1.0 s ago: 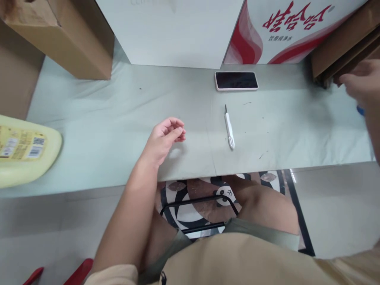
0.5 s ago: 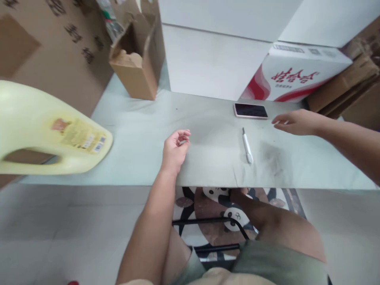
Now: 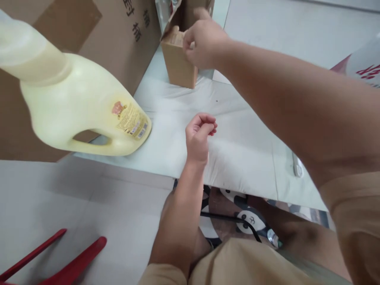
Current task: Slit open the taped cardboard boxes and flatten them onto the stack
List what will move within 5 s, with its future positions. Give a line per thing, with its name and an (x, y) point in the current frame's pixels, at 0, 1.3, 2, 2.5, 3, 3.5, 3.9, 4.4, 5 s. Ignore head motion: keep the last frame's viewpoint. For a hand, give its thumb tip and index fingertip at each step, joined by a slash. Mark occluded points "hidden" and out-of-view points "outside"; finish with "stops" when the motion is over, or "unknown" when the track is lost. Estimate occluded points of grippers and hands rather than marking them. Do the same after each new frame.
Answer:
small brown taped cardboard box: (181, 51) (200, 68) (276, 150) (270, 148) (281, 150) (273, 159) (265, 156) (266, 156) (269, 157)
left hand: (212, 127)/(212, 123) (180, 121)/(178, 122) (282, 125)/(268, 103) (318, 143)/(275, 131) (290, 139)/(279, 123) (287, 138)/(289, 133) (281, 136)/(273, 120) (278, 138)/(284, 133) (281, 139)/(283, 140)
right hand: (190, 55)/(186, 58) (225, 68)/(218, 74) (331, 181)/(315, 177) (337, 180)/(308, 170) (336, 185)/outside (368, 191)/(334, 177) (356, 189)/(338, 169) (352, 188)/(328, 171) (360, 192)/(335, 172)

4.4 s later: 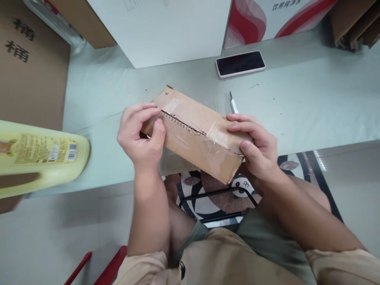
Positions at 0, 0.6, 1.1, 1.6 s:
left hand: (161, 119)/(163, 113) (165, 120)/(169, 119) (162, 118)/(158, 118) (161, 123)/(177, 118)
right hand: (239, 144)/(226, 133) (243, 145)/(229, 131) (233, 156)/(230, 131) (225, 149)/(228, 133)

